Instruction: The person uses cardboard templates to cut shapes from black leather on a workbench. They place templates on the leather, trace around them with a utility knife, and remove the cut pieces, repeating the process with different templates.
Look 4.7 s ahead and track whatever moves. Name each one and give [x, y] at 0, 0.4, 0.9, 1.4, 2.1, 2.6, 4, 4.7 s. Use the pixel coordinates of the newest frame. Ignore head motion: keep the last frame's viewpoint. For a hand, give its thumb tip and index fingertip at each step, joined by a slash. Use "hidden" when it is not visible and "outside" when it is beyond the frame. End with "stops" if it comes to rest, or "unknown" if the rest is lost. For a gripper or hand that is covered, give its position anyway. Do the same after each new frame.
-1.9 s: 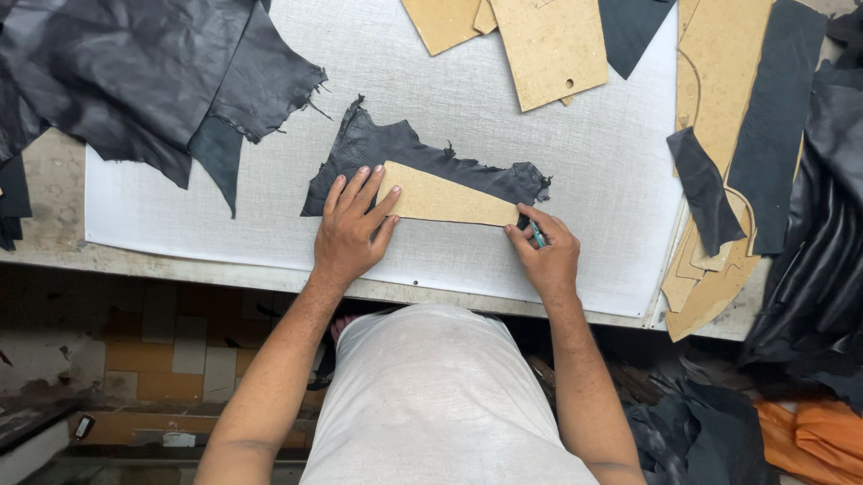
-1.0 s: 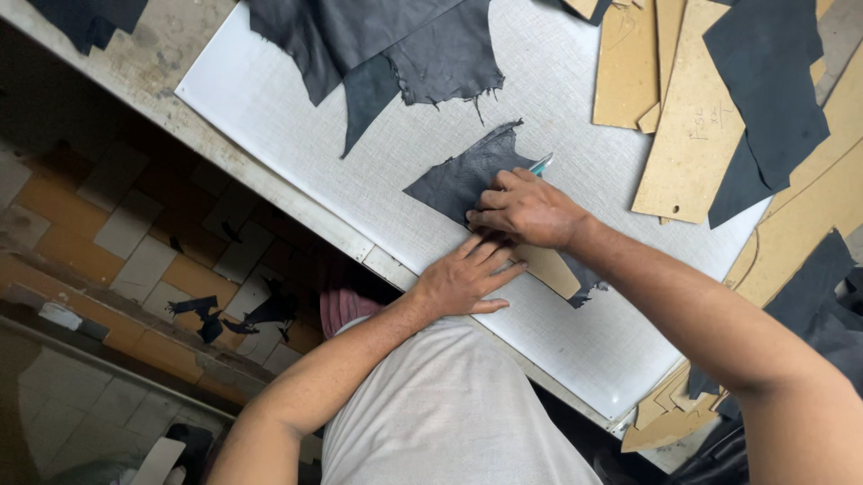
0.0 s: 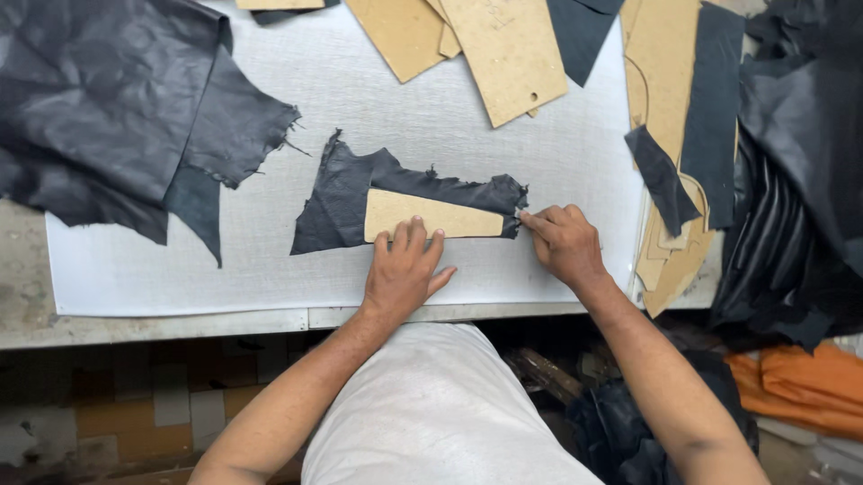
teal utility knife: [522, 216] [508, 238] [636, 255] [680, 184] [502, 229] [336, 201] [211, 236] [295, 233]
small tapered cardboard template: [429, 217] [429, 217] [429, 217] [419, 267] [407, 263] [407, 263] [407, 263] [199, 223]
small ragged black leather scrap: [371, 182] [371, 182] [378, 226] [443, 306] [443, 306] hidden hidden hidden
tapered black leather piece: hidden hidden hidden [435, 217] [435, 217] [243, 244] outside outside
tapered black leather piece: [661, 179] [661, 179] [661, 179] [644, 195] [441, 214] [245, 236] outside outside
left hand: [452, 269]/[438, 230] [471, 260]/[489, 226] [507, 287]/[490, 272] [445, 296]/[447, 266] [409, 221]/[380, 196] [176, 280]/[165, 263] outside [131, 233]/[128, 211]
right hand: [532, 227]/[524, 215] [500, 237]/[505, 229] [611, 233]/[626, 224] [640, 173]/[653, 169] [476, 221]/[490, 210] [304, 225]/[304, 211] [206, 247]/[172, 232] [266, 243]/[263, 198]

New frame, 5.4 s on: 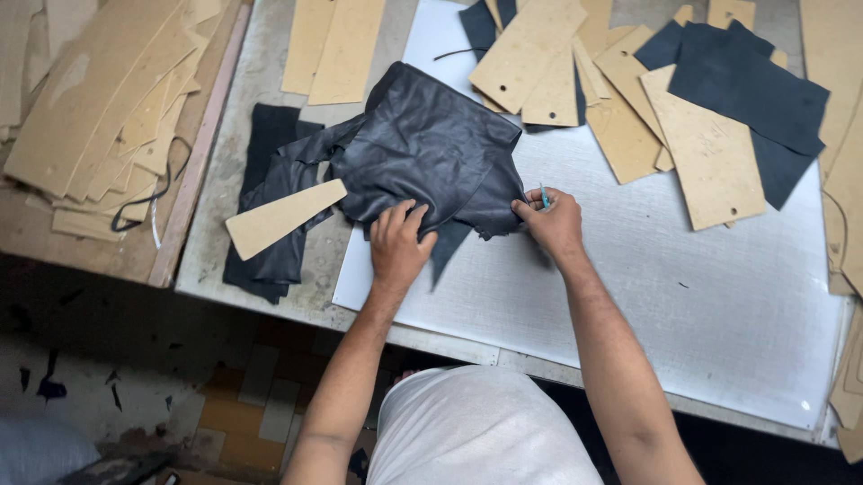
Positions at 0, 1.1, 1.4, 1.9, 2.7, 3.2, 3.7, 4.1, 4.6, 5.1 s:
teal utility knife: [545, 199] [700, 340] [631, 313] [574, 251] outside [834, 386] [837, 350] [839, 352] outside outside
large black leather hide: [431, 155] [535, 152] [529, 147] [522, 156] [734, 181] [673, 268] [666, 256] [664, 258] [681, 257] [695, 128]
left hand: [432, 230]/[423, 203] [362, 18]/[359, 5] [350, 1]/outside [498, 3]/outside [503, 195]/[518, 196] [490, 279]/[502, 269] [521, 227]/[507, 194] [427, 160]/[430, 144] [536, 266]/[522, 267] [473, 26]/[462, 31]
right hand: [514, 204]/[524, 203] [662, 331]/[668, 325] [601, 316]/[596, 290] [548, 262]/[537, 240] outside [807, 359]/[824, 352] [797, 328]/[841, 329] [801, 322]/[813, 331] outside outside

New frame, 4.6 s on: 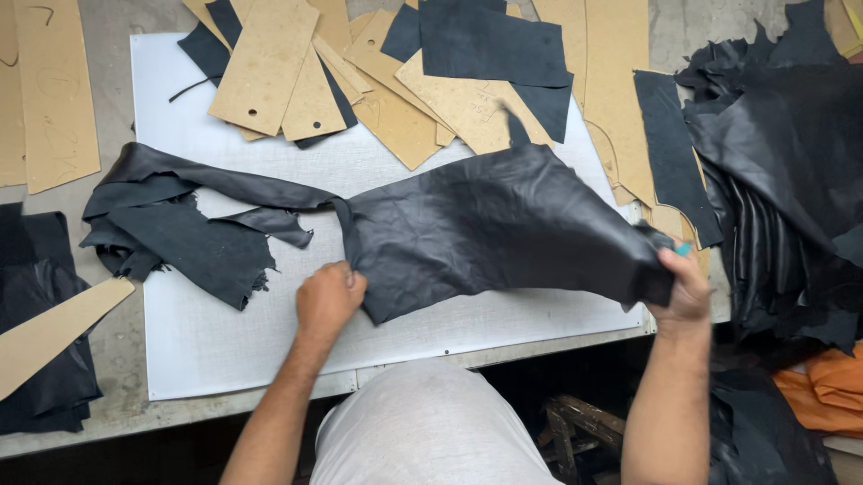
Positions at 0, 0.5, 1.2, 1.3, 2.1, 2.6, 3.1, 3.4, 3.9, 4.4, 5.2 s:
teal utility knife: [681, 251] [618, 187] [584, 278] [582, 278] [604, 285] [604, 287] [614, 283] [626, 234] [636, 190] [572, 273] [390, 59]
large black leather hide: [452, 229] [345, 126] [403, 243] [402, 242] [424, 266] [420, 272] [429, 267] stops
left hand: [358, 273]/[347, 279] [71, 84]/[52, 94] [259, 266]/[246, 251] [259, 264]/[246, 250] [285, 292]/[286, 280] [197, 201]/[192, 174] [361, 273]/[322, 235] [492, 258]/[453, 218] [564, 291]/[556, 227] [328, 254]/[292, 228] [335, 126]/[302, 94]
right hand: [666, 254]/[638, 234] [614, 156]/[604, 158] [566, 265]/[577, 275] [565, 266]/[575, 276] [592, 267]/[601, 278] [593, 269]/[601, 275] [598, 268]/[610, 272] [603, 219]/[612, 211] [629, 176]/[624, 164] [559, 262]/[549, 256] [379, 57]/[368, 28]

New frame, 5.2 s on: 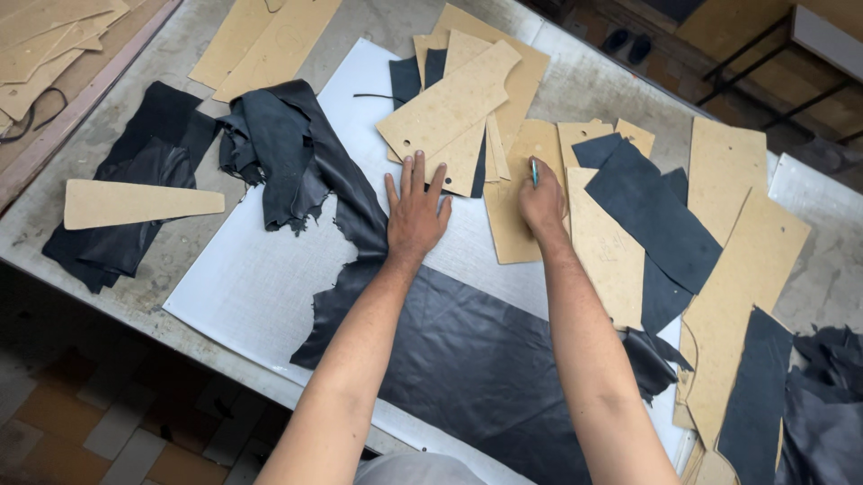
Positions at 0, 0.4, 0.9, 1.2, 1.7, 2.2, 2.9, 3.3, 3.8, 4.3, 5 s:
teal utility knife: [534, 172] [532, 145] [717, 304] outside outside [386, 383] [489, 481] outside stops
large black leather hide: [458, 357] [458, 357] [458, 357] [458, 357] [458, 357] [358, 243] [365, 217] stops
large rectangular cardboard template: [506, 74] [511, 66] [737, 181] [703, 422] [480, 383] [428, 362] [416, 346] [412, 350] [420, 346] stops
left hand: [453, 196]/[444, 156] [448, 189]/[437, 151] [443, 203]/[441, 159] [471, 232]/[498, 219] [363, 282]/[366, 274] [393, 192]/[396, 173] [360, 317]/[365, 274] [365, 327]/[361, 276] [373, 324]/[365, 261] [308, 338]/[295, 334] [308, 387]/[313, 370]
right hand: [526, 166]/[532, 139] [509, 95]/[511, 106] [741, 259]/[733, 267] outside [477, 455]/[465, 479] [354, 394]/[387, 340] [469, 457]/[489, 439] [465, 466]/[479, 449] [470, 462]/[486, 444] stops

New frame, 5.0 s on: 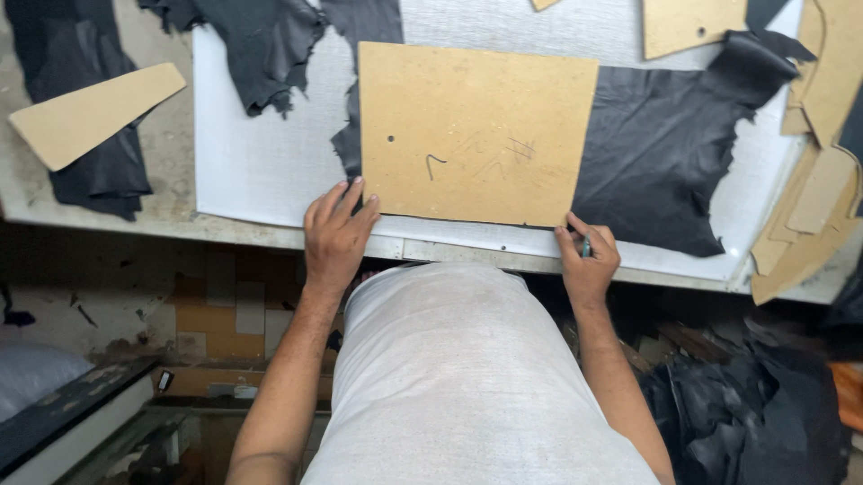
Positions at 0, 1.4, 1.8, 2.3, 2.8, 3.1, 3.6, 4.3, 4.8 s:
teal utility knife: [584, 245] [413, 133] [376, 123] outside [468, 40] [638, 56] [601, 93] [529, 260] [525, 260]
left hand: [379, 217]/[376, 200] [471, 180]/[444, 143] [477, 186]/[453, 154] [476, 182]/[442, 118] [473, 180]/[442, 122] [481, 182]/[448, 129] [529, 191]/[548, 90] [519, 190]/[542, 87] [514, 177]/[526, 63]
right hand: [559, 229]/[569, 214] [418, 143]/[398, 125] [384, 191]/[375, 196] outside/[364, 5] [468, 41]/[457, 33] [625, 55]/[628, 39] [591, 91]/[596, 82] [521, 249]/[525, 237] [520, 252]/[524, 242]

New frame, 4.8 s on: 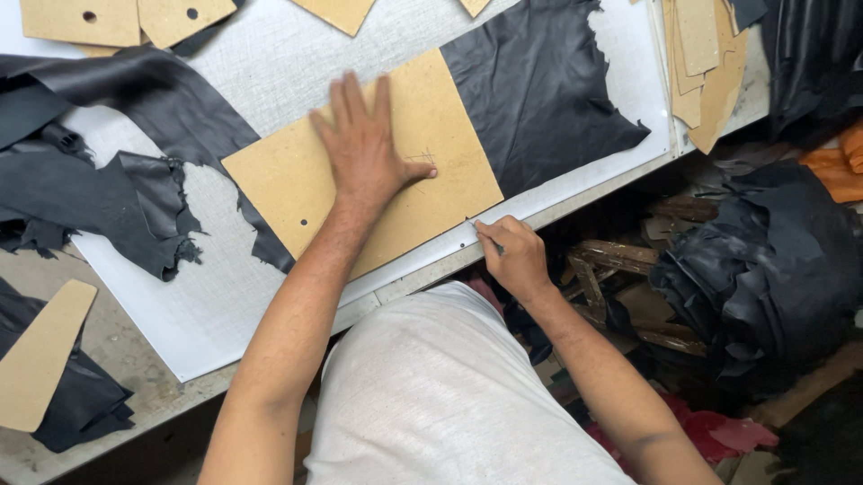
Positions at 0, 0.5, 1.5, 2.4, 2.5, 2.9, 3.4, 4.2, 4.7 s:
teal utility knife: [489, 240] [518, 216] [516, 8] [559, 123] [571, 169] [619, 200] [638, 161] [554, 18] [496, 99]
large rectangular cardboard template: [364, 168] [306, 10] outside outside outside outside outside hidden hidden
rectangular black leather panel: hidden [391, 168] [378, 66] outside outside outside stops
squarish black leather offcut with tail: hidden [557, 78] [557, 78] [557, 78] [557, 78] [557, 78] [549, 144] [432, 79] [380, 79]
left hand: [435, 176]/[380, 78] [372, 47]/[387, 17] [258, 71]/[251, 37] outside outside [411, 39]/[398, 49] [486, 200]/[448, 187] [276, 98]/[181, 89] [353, 162]/[343, 176]
right hand: [480, 235]/[478, 225] [498, 216]/[503, 199] [485, 5]/outside [528, 115]/[526, 97] [539, 154]/[537, 139] [600, 174]/[602, 161] [611, 144]/[617, 134] [524, 11]/outside [466, 118]/[478, 86]

